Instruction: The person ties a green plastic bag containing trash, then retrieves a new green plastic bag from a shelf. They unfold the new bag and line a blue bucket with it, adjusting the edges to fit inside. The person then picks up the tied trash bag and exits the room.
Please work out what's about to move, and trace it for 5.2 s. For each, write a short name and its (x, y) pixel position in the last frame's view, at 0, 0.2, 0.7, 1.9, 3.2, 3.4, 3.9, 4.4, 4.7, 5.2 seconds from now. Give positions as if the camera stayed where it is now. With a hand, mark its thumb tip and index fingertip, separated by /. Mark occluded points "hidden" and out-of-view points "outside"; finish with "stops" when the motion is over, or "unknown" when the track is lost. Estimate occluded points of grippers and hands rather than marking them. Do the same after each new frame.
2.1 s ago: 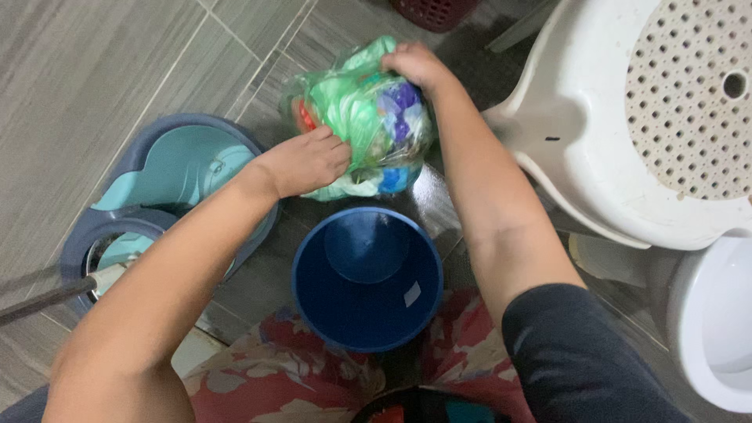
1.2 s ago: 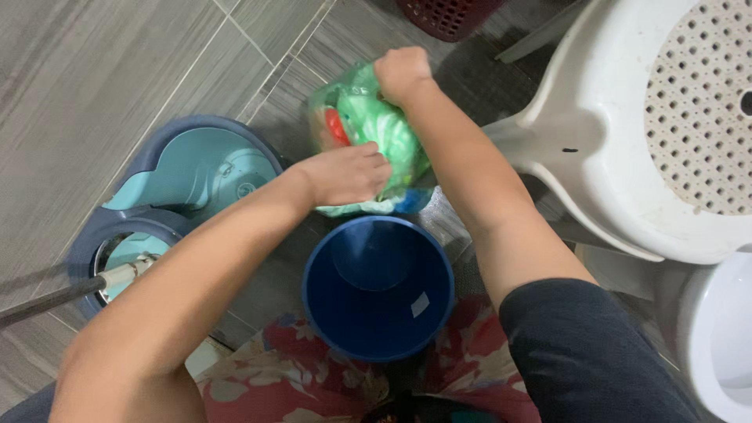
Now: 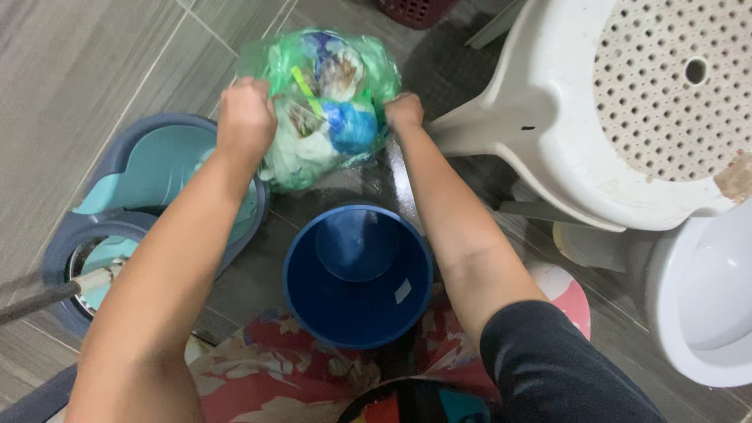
green plastic bag of trash: (322, 108) (326, 90) (321, 83) (318, 67) (338, 56) (343, 58) (331, 60) (336, 57) (337, 56) (310, 79)
left hand: (271, 100)/(267, 98) (278, 62)/(268, 64) (262, 32)/(264, 35) (224, 25)/(225, 28) outside outside (255, 50)/(231, 35) outside/(257, 15) outside/(235, 1) (187, 28)/(194, 38)
right hand: (385, 101)/(394, 101) (400, 96)/(404, 98) (347, 125)/(352, 119) (396, 6)/(382, 21) (367, 73)/(363, 29) (380, 66)/(373, 27) (392, 55)/(385, 24) (365, 15)/(387, 21) outside outside

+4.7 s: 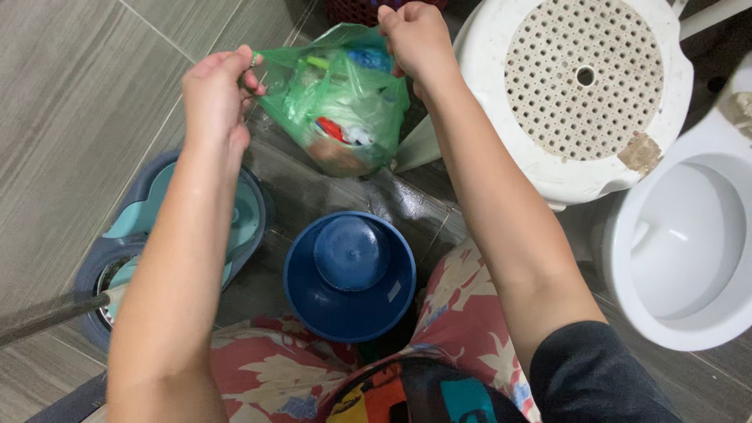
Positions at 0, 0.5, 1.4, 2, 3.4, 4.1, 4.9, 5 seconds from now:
green plastic bag of trash: (338, 100) (315, 119) (327, 133) (325, 141) (325, 153) (325, 150) (315, 147) (315, 147)
left hand: (246, 50)/(254, 61) (216, 84)/(220, 92) (284, 93)/(274, 99) (295, 84)/(292, 61) (303, 121)/(307, 105) (300, 113)/(297, 106) (282, 108)/(275, 103) (275, 112)/(269, 106)
right hand: (384, 8)/(387, 34) (377, 42)/(389, 52) (338, 61)/(350, 61) (322, 73)/(312, 56) (322, 100)/(323, 92) (318, 102)/(321, 94) (314, 128)/(321, 124) (324, 142)/(330, 138)

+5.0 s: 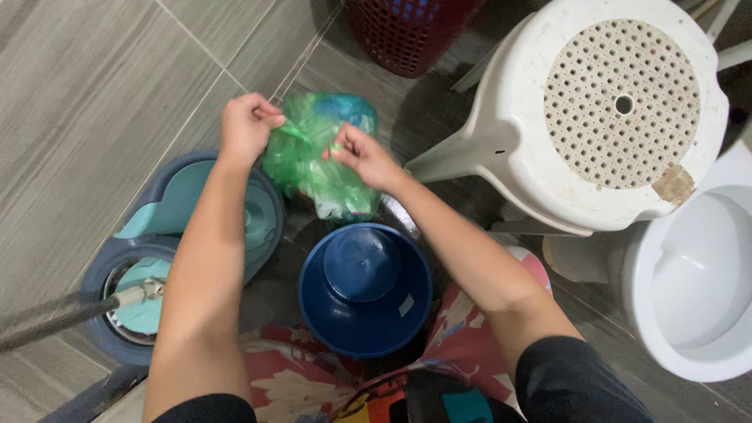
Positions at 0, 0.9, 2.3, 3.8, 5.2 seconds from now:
green plastic bag of trash: (322, 155) (336, 152) (335, 152) (332, 152) (351, 145)
blue plastic bucket: (364, 290) (364, 290) (364, 290) (364, 290) (393, 289)
left hand: (284, 118)/(277, 112) (304, 153)/(304, 150) (321, 146)/(318, 137) (318, 144)/(320, 139) (302, 178)/(292, 170)
right hand: (332, 151)/(338, 148) (371, 136)/(376, 138) (324, 142)/(335, 132) (324, 147)/(328, 139) (390, 231)/(365, 229)

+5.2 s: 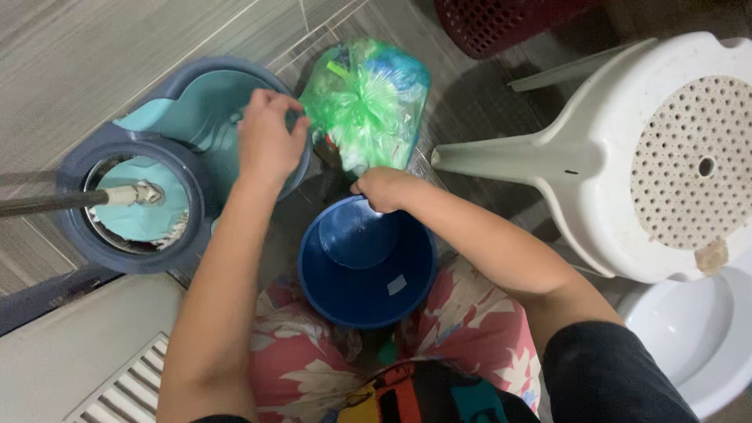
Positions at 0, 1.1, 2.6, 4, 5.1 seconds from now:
green plastic bag of trash: (367, 103) (367, 103) (366, 147) (347, 218) (354, 246)
blue plastic bucket: (367, 261) (455, 207) (422, 15) (389, 102) (381, 118)
left hand: (306, 123)/(297, 110) (276, 296)/(277, 295) (379, 146)/(368, 156) (352, 247)/(342, 245) (554, 252)/(561, 216)
right hand: (376, 201)/(352, 191) (564, 126)/(571, 109) outside/(507, 9) (420, 103)/(416, 108) (561, 227)/(572, 174)

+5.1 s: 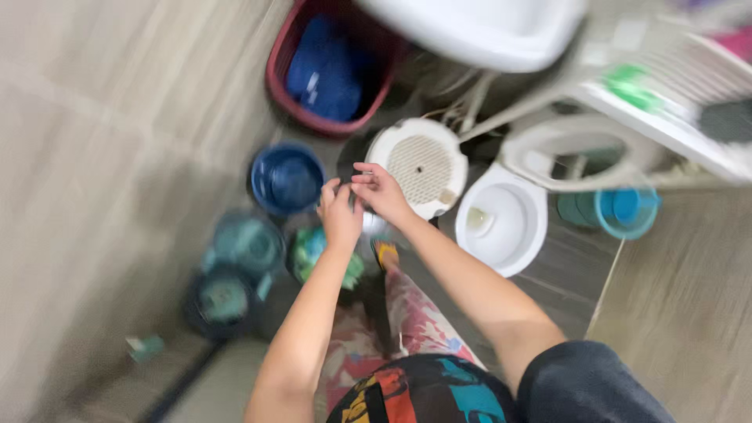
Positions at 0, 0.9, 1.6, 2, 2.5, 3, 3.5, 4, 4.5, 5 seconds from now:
dark spray bottle with black nozzle: hidden hidden hidden outside (543, 140) (363, 237) (333, 191) (337, 193) (340, 200) (337, 200)

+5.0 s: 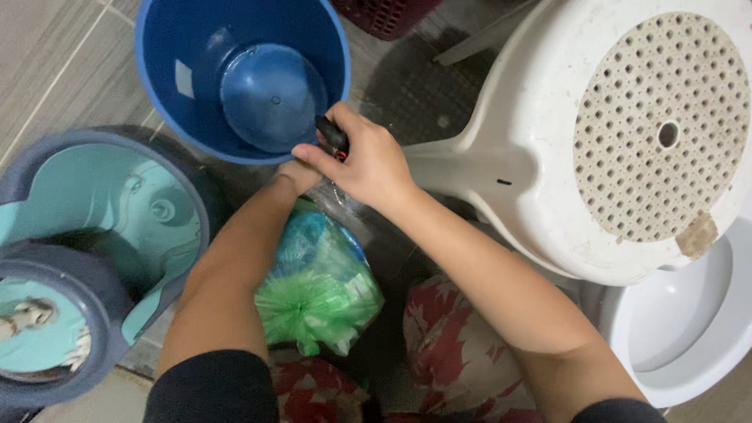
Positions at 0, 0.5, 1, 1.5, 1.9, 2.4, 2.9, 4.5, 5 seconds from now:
dark spray bottle with black nozzle: (335, 140) (380, 162) (400, 191) (373, 192) (341, 228) (356, 182) (325, 128) hidden (326, 162)
left hand: (333, 156)/(332, 138) (359, 135)/(349, 125) (347, 130)/(346, 137) (312, 192)/(304, 191) (327, 317)/(334, 311) (326, 308)/(333, 303) (345, 318)/(350, 311) (325, 315)/(328, 313) (361, 216)/(339, 169)
right hand: (293, 152)/(328, 134) (350, 154)/(366, 146) (376, 183)/(386, 172) (341, 198)/(356, 178) (314, 234)/(327, 220) (319, 181)/(337, 172) (287, 142)/(327, 131) (300, 121)/(326, 107) (284, 152)/(315, 148)

